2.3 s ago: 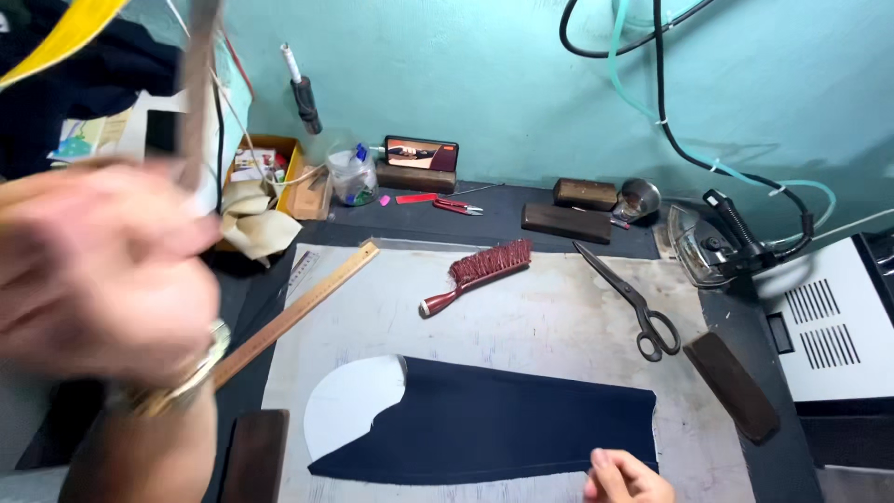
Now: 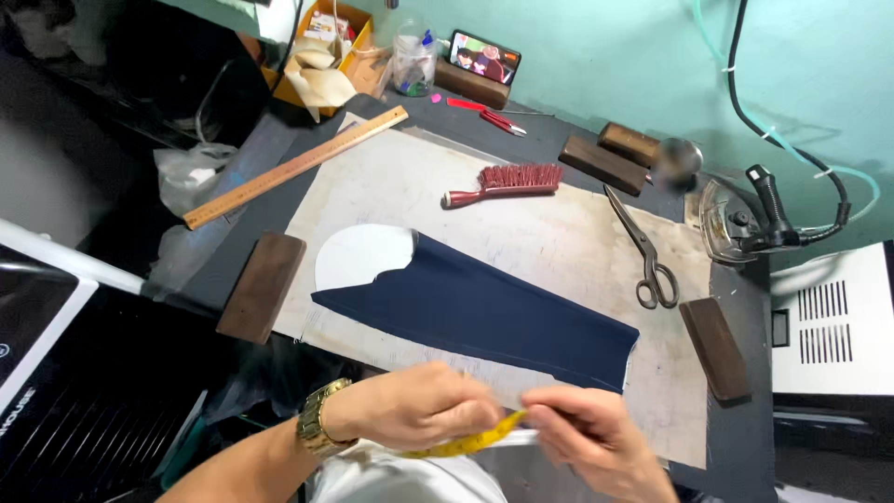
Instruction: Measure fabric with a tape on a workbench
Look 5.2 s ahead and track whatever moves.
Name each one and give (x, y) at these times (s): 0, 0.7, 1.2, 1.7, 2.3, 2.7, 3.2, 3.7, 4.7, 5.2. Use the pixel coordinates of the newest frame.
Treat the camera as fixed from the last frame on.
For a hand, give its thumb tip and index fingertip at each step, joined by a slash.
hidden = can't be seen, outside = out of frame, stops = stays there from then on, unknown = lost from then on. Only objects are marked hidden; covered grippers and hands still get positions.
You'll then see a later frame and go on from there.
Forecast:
yellow and white measuring tape: (478, 440) (567, 469) (542, 439) (491, 413) (483, 314) (576, 456) (569, 447) (414, 440) (389, 286) (364, 301)
left hand: (487, 408)/(493, 424) (563, 469)/(555, 481) (489, 418)/(478, 429) (456, 395)/(460, 405) (470, 341)/(486, 323) (417, 422)/(409, 437) (448, 461)/(436, 472) (434, 434)/(424, 447) (333, 271)/(343, 281) (350, 284)/(364, 288)
right hand: (560, 419)/(553, 423) (576, 424)/(573, 381) (575, 431)/(570, 394) (523, 434)/(510, 406) (486, 335)/(477, 337) (754, 399)/(788, 409) (682, 441)/(680, 444) (569, 420)/(559, 423) (405, 312)/(420, 327) (374, 299)/(370, 306)

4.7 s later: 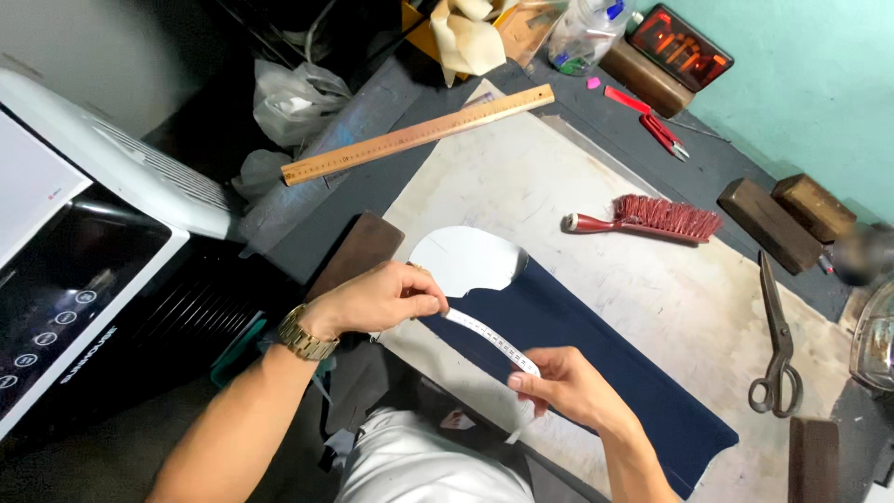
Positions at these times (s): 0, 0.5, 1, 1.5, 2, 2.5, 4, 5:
yellow and white measuring tape: (496, 340) (454, 328) (463, 286) (462, 284) (462, 284) (462, 284) (551, 355) (550, 355)
left hand: (440, 309)/(446, 319) (444, 303)/(454, 305) (410, 278)/(415, 269) (424, 286)/(420, 252) (425, 284)/(420, 249) (425, 283)/(418, 250) (386, 256)/(387, 230) (381, 252)/(382, 227)
right hand: (505, 373)/(515, 391) (469, 335)/(461, 338) (466, 286)/(464, 302) (466, 287)/(466, 303) (465, 286)/(465, 302) (460, 283)/(462, 300) (723, 477)/(724, 496) (719, 478)/(729, 496)

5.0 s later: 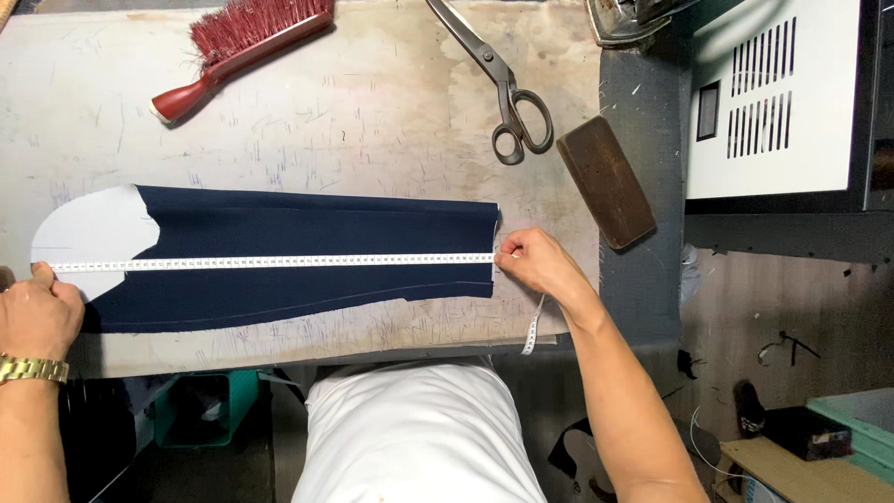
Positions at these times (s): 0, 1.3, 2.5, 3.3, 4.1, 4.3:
yellow and white measuring tape: (284, 261) (305, 259) (308, 261) (309, 258) (307, 256) (298, 257)
left hand: (53, 287)/(42, 261) (73, 298)/(45, 266) (76, 298)/(46, 265) (45, 295)/(27, 257) (67, 295)/(43, 261) (67, 298)/(43, 263)

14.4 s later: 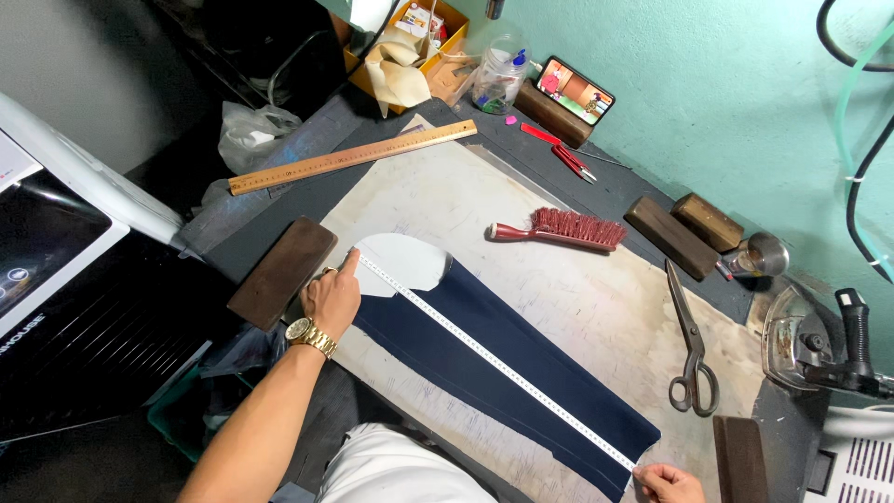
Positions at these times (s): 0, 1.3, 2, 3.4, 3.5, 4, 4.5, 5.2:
left hand: (347, 277)/(355, 250) (337, 275)/(350, 248) stops
right hand: (633, 468)/(638, 478) (642, 471)/(655, 489) (636, 471)/(642, 487) stops

